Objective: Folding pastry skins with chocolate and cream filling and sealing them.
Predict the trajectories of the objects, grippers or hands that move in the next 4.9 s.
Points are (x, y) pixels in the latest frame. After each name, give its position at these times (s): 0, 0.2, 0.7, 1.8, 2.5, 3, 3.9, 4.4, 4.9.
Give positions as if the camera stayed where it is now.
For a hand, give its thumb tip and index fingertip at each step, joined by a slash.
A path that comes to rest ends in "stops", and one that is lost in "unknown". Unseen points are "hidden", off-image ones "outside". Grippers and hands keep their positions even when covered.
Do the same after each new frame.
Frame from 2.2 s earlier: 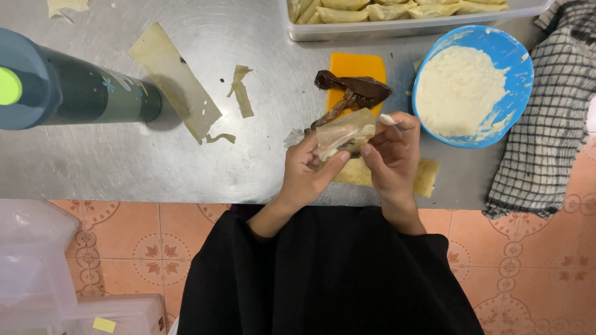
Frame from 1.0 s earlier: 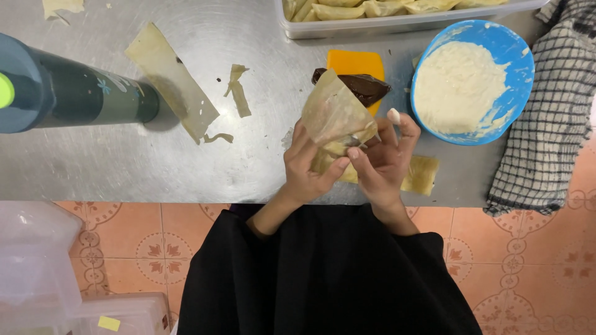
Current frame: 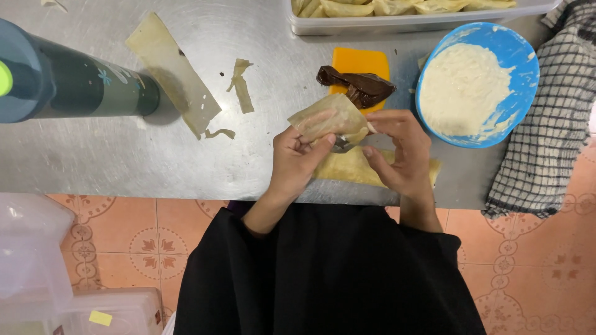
filled triangular pastry: (331, 123) (333, 126) (334, 124) (353, 172) (342, 143) (353, 156) (336, 127) (345, 120) (352, 129)
left hand: (331, 139)/(331, 113) (334, 141)/(335, 117) (337, 140)/(333, 119) (347, 179)/(345, 173) (342, 161)/(337, 124) (332, 157)/(336, 141) (348, 144)/(343, 114) (351, 143)/(350, 102) (353, 146)/(362, 102)
right hand: (369, 143)/(380, 120) (357, 149)/(367, 131) (365, 137)/(386, 117) (362, 171)/(383, 116) (363, 151)/(402, 123) (373, 157)/(396, 125) (367, 134)/(352, 124) (381, 118)/(355, 107) (375, 127)/(359, 122)

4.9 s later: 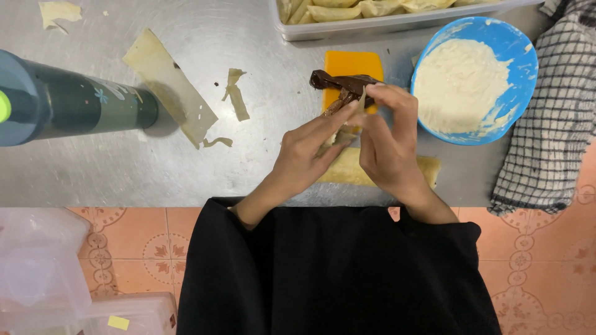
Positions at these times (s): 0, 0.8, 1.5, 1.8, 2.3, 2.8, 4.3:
filled triangular pastry: (346, 128) (335, 127) (327, 124) (339, 134) (339, 156) (330, 142) (335, 101)
left hand: (349, 145)/(353, 100) (342, 155)/(340, 118) (336, 153)/(334, 122) (348, 164)/(347, 133) (340, 186)/(346, 158) (330, 176)/(337, 141) (343, 124)/(335, 78)
right hand: (370, 125)/(352, 121) (373, 107)/(338, 104) (519, 95)/(485, 93) (374, 148)/(339, 137) (406, 128)/(359, 124) (396, 182)/(358, 164) (355, 129)/(385, 92)

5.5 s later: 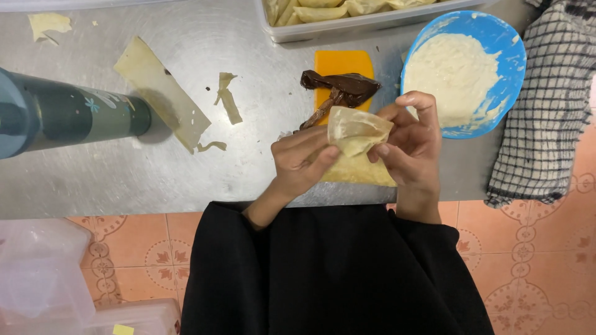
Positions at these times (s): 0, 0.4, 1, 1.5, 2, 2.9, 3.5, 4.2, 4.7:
filled triangular pastry: (356, 133) (353, 135) (352, 137) (353, 144) (339, 144) (338, 140) (335, 141) (352, 140) (347, 132)
left hand: (338, 148)/(339, 128) (345, 147)/(338, 112) (354, 154)/(347, 123) (350, 153)/(351, 150) (345, 158)/(350, 157) (350, 147)/(346, 127) (352, 149)/(347, 130) (328, 133)/(330, 124) (324, 123)/(325, 114)
right hand: (379, 145)/(402, 98) (370, 140)/(396, 118) (367, 138)/(399, 108) (373, 139)/(372, 107) (358, 154)/(346, 116) (375, 144)/(395, 124) (364, 143)/(382, 111) (384, 132)/(393, 101) (378, 123)/(392, 95)

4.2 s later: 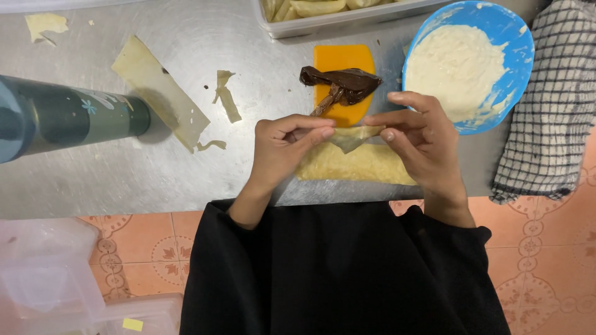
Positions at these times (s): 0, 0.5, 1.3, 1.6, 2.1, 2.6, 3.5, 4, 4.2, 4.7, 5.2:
thin pastry skin strip: (361, 165) (361, 165) (361, 165) (361, 165) (398, 166) (394, 163) (323, 174) (411, 180) (414, 186) (415, 184) (404, 180)
left hand: (327, 130)/(329, 120) (323, 120)/(324, 110) (308, 151)/(323, 152) (340, 170)/(357, 169) (391, 196)/(391, 178) (388, 196)/(387, 181) (288, 172)/(286, 167) (394, 200)/(402, 187) (396, 197)/(399, 178) (404, 196)/(403, 167) (370, 181)/(377, 162)
right hand: (384, 128)/(394, 96) (379, 119)/(393, 89) (476, 156)/(499, 148) (429, 165)/(451, 148) (395, 181)/(415, 162) (394, 185)/(418, 157) (438, 168)/(459, 161) (400, 193)/(425, 165) (408, 189)/(424, 165) (409, 188)/(428, 166) (418, 186)/(438, 170)

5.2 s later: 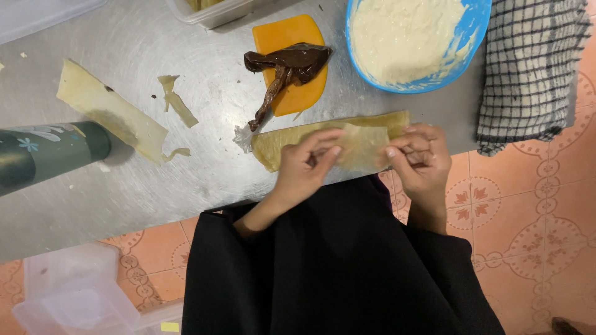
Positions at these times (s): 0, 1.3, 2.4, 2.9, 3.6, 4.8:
thin pastry skin strip: (359, 149) (317, 129) (311, 145) (308, 150) (296, 195) (286, 128)
left hand: (340, 153)/(343, 133) (312, 145)/(291, 147) (288, 156)/(287, 142) (282, 162)/(282, 147) (264, 214)/(269, 195) (309, 155)/(297, 119)
right hand: (390, 149)/(408, 128) (344, 128)/(365, 104) (317, 145)/(302, 105) (326, 150)/(367, 148) (321, 181)/(332, 170) (346, 145)/(305, 118)

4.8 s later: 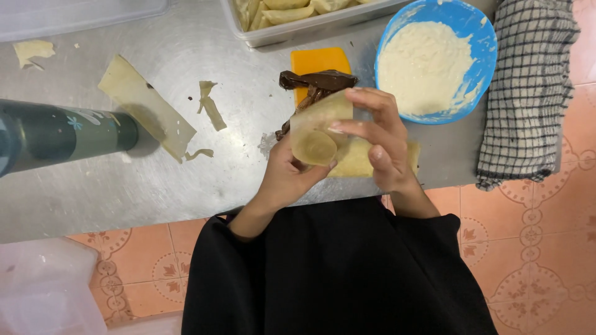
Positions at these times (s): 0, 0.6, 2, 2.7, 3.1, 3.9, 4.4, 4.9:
thin pastry skin strip: (319, 131) (314, 128) (234, 118) (272, 117) (275, 119) stops
chocolate piping bag: (320, 82) (320, 82) (289, 97) (292, 142) (291, 146) (289, 149) (290, 149) (292, 156)
left hand: (329, 162)/(323, 130) (328, 157)/(320, 122) (261, 133)/(238, 112) (281, 139)/(274, 120) (283, 139)/(277, 124) (284, 139)/(279, 131) (281, 139)/(277, 126) (285, 141)/(280, 138)
right hand: (375, 146)/(337, 125) (366, 150)/(359, 124) (294, 96)/(270, 62) (299, 123)/(298, 124) (296, 126)/(297, 125) (284, 123)/(298, 128) (286, 139)/(296, 127) (292, 133)/(290, 127)

